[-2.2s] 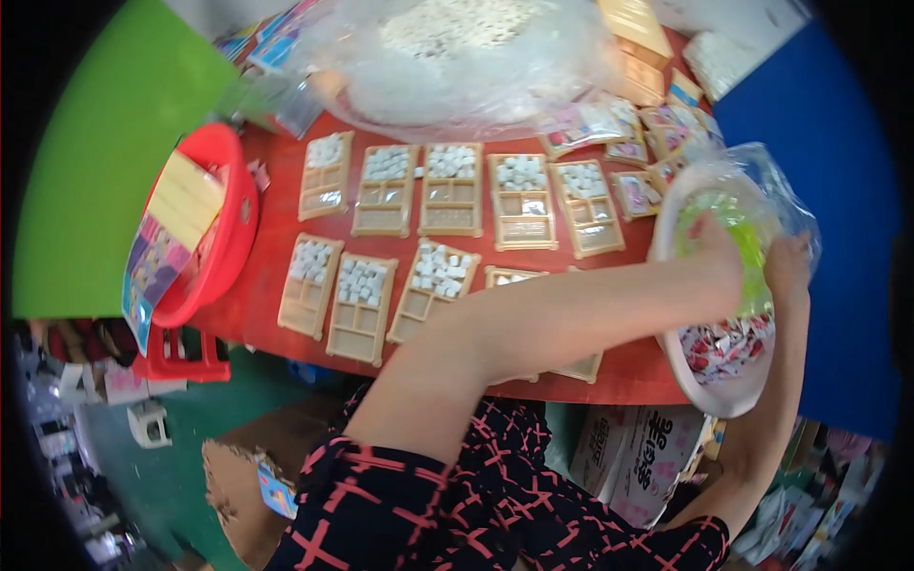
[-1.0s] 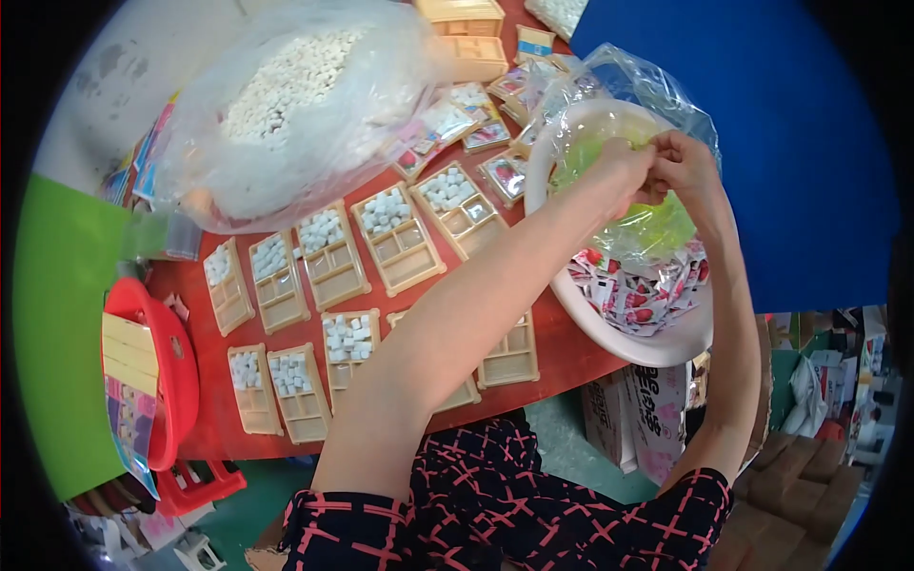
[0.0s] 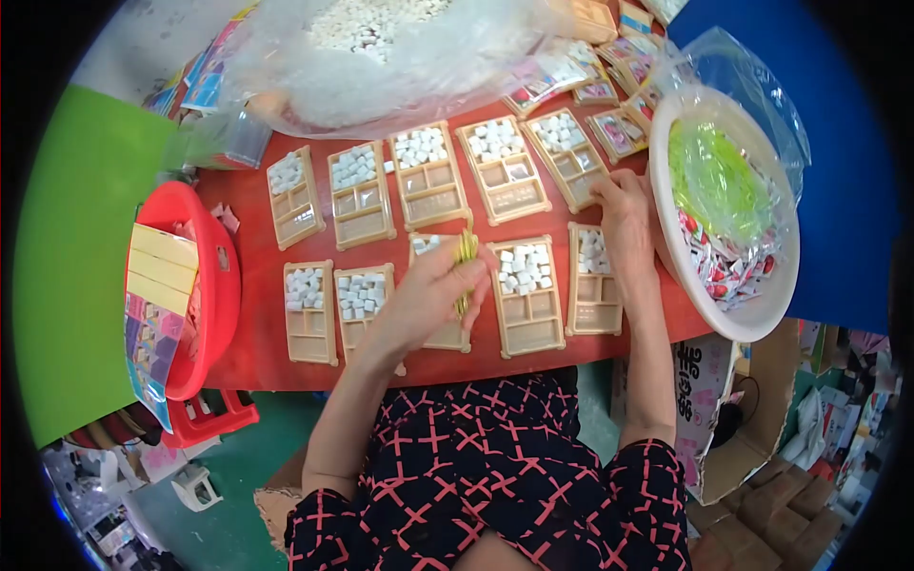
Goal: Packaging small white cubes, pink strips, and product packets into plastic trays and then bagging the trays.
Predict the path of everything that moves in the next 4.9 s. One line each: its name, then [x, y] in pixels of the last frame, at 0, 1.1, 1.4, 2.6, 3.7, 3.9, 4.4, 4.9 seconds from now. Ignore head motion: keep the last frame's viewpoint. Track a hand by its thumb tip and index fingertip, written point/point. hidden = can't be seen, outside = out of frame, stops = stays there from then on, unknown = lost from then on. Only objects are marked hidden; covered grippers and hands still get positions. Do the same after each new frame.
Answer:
bunch of green plastic sticks: [466, 264] [455, 244] [459, 243] [383, 245] [325, 323] [355, 359] [333, 370] [316, 380]
green plastic stick: hidden hidden hidden hidden hidden [340, 357] [307, 348] [310, 343]
left hand: [485, 261]/[495, 269] [461, 253]/[471, 263] [464, 251]/[470, 264] [378, 246]/[387, 258] [328, 324]/[308, 287] [351, 363]/[342, 328] [335, 371]/[349, 373] [317, 369]/[327, 359]
right hand: [608, 194]/[598, 181] [549, 194]/[552, 192] [529, 206]/[524, 192] [410, 223]/[401, 215] [312, 306]/[307, 300] [347, 335]/[344, 335] [338, 335]/[332, 333] [334, 339]/[331, 336]

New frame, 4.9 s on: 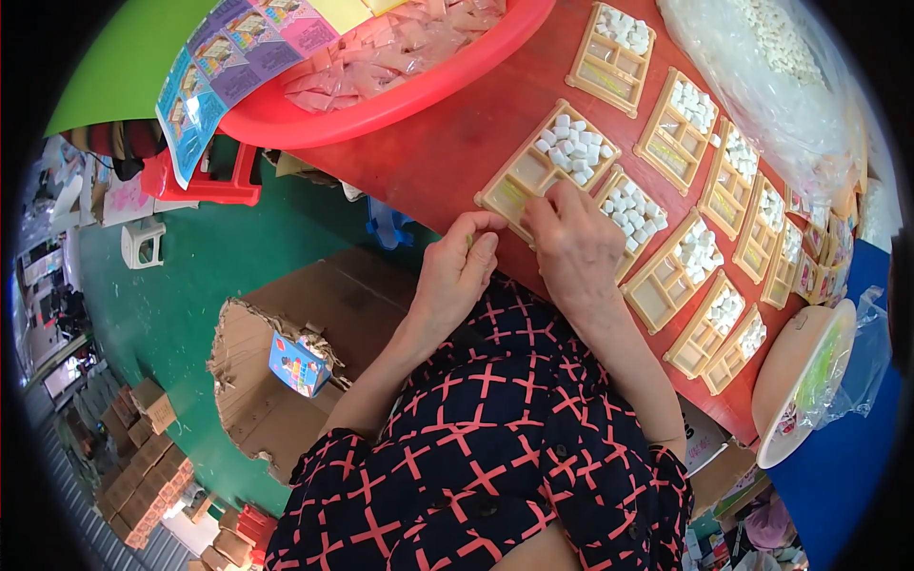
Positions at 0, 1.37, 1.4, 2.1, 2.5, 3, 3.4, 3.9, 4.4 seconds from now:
bunch of green plastic sticks: [471, 240] [594, 332] [607, 331] [637, 292] [674, 312] [717, 384] hidden hidden hidden
green plastic stick: hidden hidden hidden hidden [675, 354] [693, 366] [709, 376] [731, 391] hidden
green plastic stick: hidden hidden hidden hidden hidden hidden [710, 372] [752, 403] hidden
left hand: [491, 232]/[500, 227] [612, 299]/[620, 295] [610, 295]/[617, 293] [647, 287]/[654, 275] [682, 316]/[683, 320] [717, 387]/[718, 397] [738, 346]/[729, 362] [737, 447]/[725, 453] [790, 307]/[789, 307]
right hand: [538, 216]/[543, 213] [626, 347]/[636, 345] [634, 348]/[644, 347] [650, 323]/[665, 316] [687, 371]/[694, 367] [702, 385]/[717, 379] [717, 387]/[726, 386] [726, 459]/[764, 428] [809, 393]/[818, 384]

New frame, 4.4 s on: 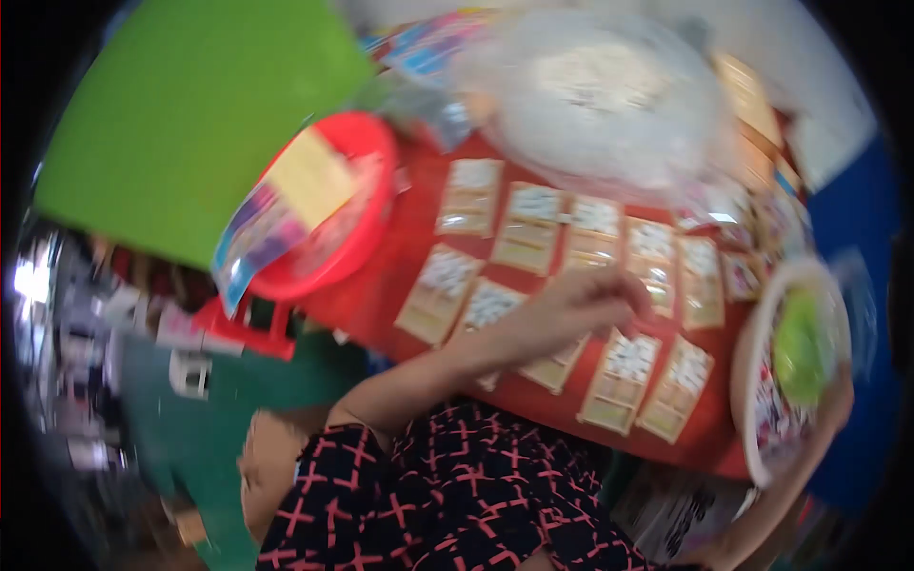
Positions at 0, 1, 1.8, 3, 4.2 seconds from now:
colourful printed label sheet: [278, 207] [250, 158] [368, 104] stops
left hand: [611, 304]/[623, 305] [249, 193]/[242, 174] [321, 224]/[322, 189] [309, 219]/[314, 192] [604, 321]/[606, 313]
right hand: [827, 372]/[834, 354] [385, 242]/[365, 222] [375, 279]/[380, 268] [429, 307]/[433, 289] [709, 309]/[720, 295]

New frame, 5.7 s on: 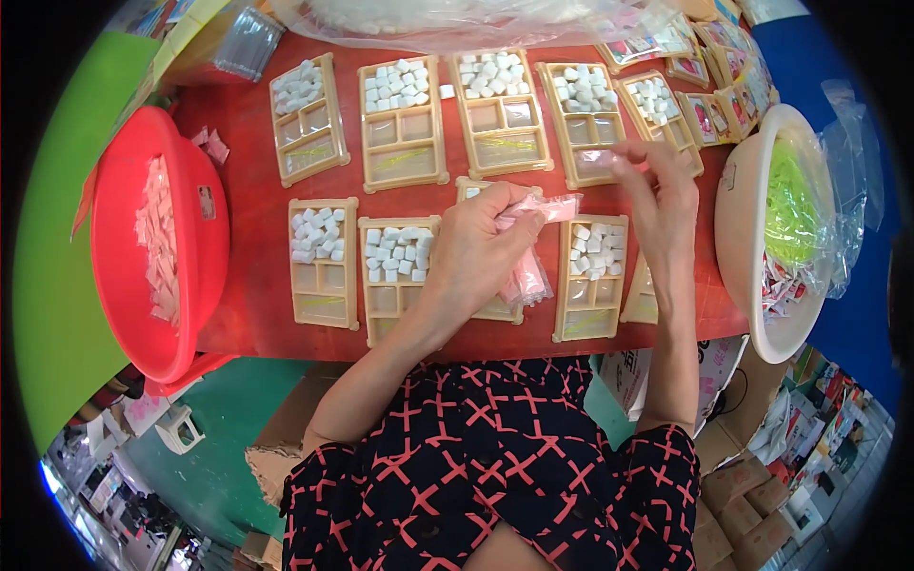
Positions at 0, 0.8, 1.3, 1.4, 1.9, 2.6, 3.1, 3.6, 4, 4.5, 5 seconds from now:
bunch of pink strip packets: [526, 254] [417, 271] [354, 240] [350, 249] [290, 290] [316, 345] [318, 350] [318, 352] [355, 360] [415, 351] [547, 328]
pink strip packet: hidden [429, 167] [404, 159] stops
pink strip packet: hidden hidden hidden hidden hidden hidden hidden [325, 327] [346, 328] [375, 329] [405, 331]
pink strip packet: hidden hidden hidden hidden hidden hidden hidden hidden [378, 339] [502, 310] hidden
left hand: [537, 217]/[534, 210] [420, 228]/[399, 194] [338, 201]/[323, 189] [337, 219]/[327, 209] [270, 262]/[270, 252] [304, 311]/[305, 305] [314, 327]/[313, 317] [320, 333]/[322, 338] [356, 336]/[360, 334] [426, 314]/[428, 293] [560, 276]/[567, 272]
right hand: [614, 168]/[608, 157] [449, 161]/[438, 157] [375, 234]/[374, 230] [369, 228]/[367, 228] [321, 200]/[325, 189] [351, 303]/[350, 300] [345, 294]/[344, 293] [352, 307]/[345, 300] [447, 321]/[441, 313] [524, 314]/[521, 308] [564, 336]/[565, 335]

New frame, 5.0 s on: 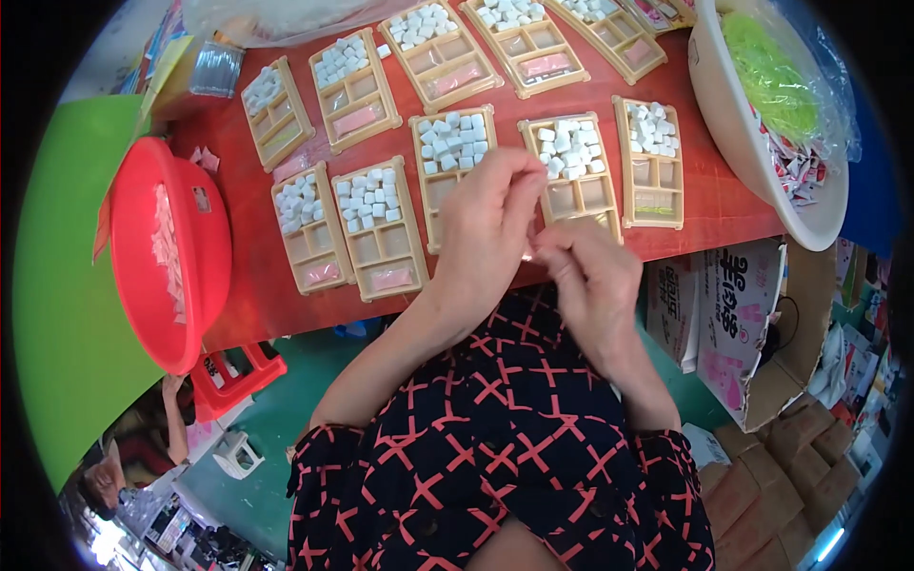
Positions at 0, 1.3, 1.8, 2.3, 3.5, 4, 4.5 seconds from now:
bunch of pink strip packets: [526, 240] [470, 275] [524, 278] hidden hidden hidden hidden
pink strip packet: hidden hidden [613, 256] [581, 228] stops
left hand: [522, 180]/[531, 176] [466, 261]/[480, 246] [536, 260]/[545, 243] [565, 244]/[588, 221] [633, 228]/[648, 196] [475, 73]/[519, 47] [144, 288]/[143, 268]
right hand: [548, 245]/[547, 242] [537, 313]/[547, 302] [623, 263]/[627, 256] [590, 264]/[597, 244] [661, 152]/[667, 121] [430, 108]/[404, 46] [410, 111]/[381, 90]

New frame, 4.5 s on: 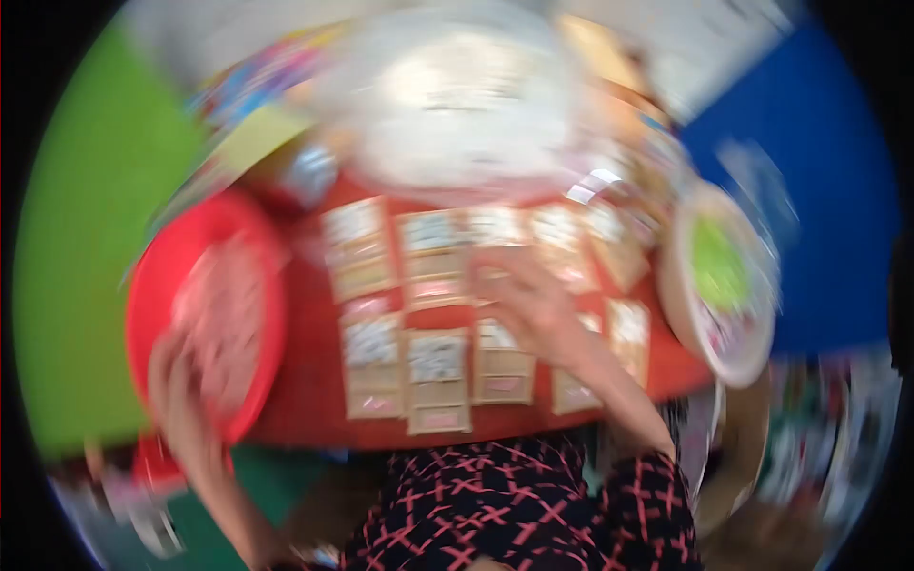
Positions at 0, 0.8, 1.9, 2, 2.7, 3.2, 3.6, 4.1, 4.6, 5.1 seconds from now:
clear bag of green plastic sticks: [718, 260] [699, 244] [720, 251] stops
bunch of red and white sachets: hidden hidden [716, 280] [713, 280] [732, 291] [572, 309] [530, 331] [542, 317] [552, 327] [523, 324]
red and white sachet: hidden hidden [741, 285] [737, 286] [734, 297] [628, 275] [628, 257] [612, 274] stops
red and white sachet: hidden hidden hidden hidden hidden hidden hidden hidden [571, 306] [569, 273]
left hand: [188, 351]/[187, 328] [689, 334]/[693, 314] [722, 281]/[720, 269] [722, 278]/[718, 269] [740, 296]/[732, 290] [584, 292]/[583, 289] [539, 316]/[539, 312] [553, 310]/[550, 305] [569, 314]/[562, 310] [534, 311]/[526, 297]
right hand: [500, 305]/[492, 287] [713, 299]/[716, 283] [742, 302]/[743, 291] [741, 301]/[741, 291] [734, 307]/[737, 295] [649, 280]/[648, 275] [637, 260]/[631, 260] [635, 264]/[631, 260] [578, 292]/[570, 282] [574, 264]/[566, 251]

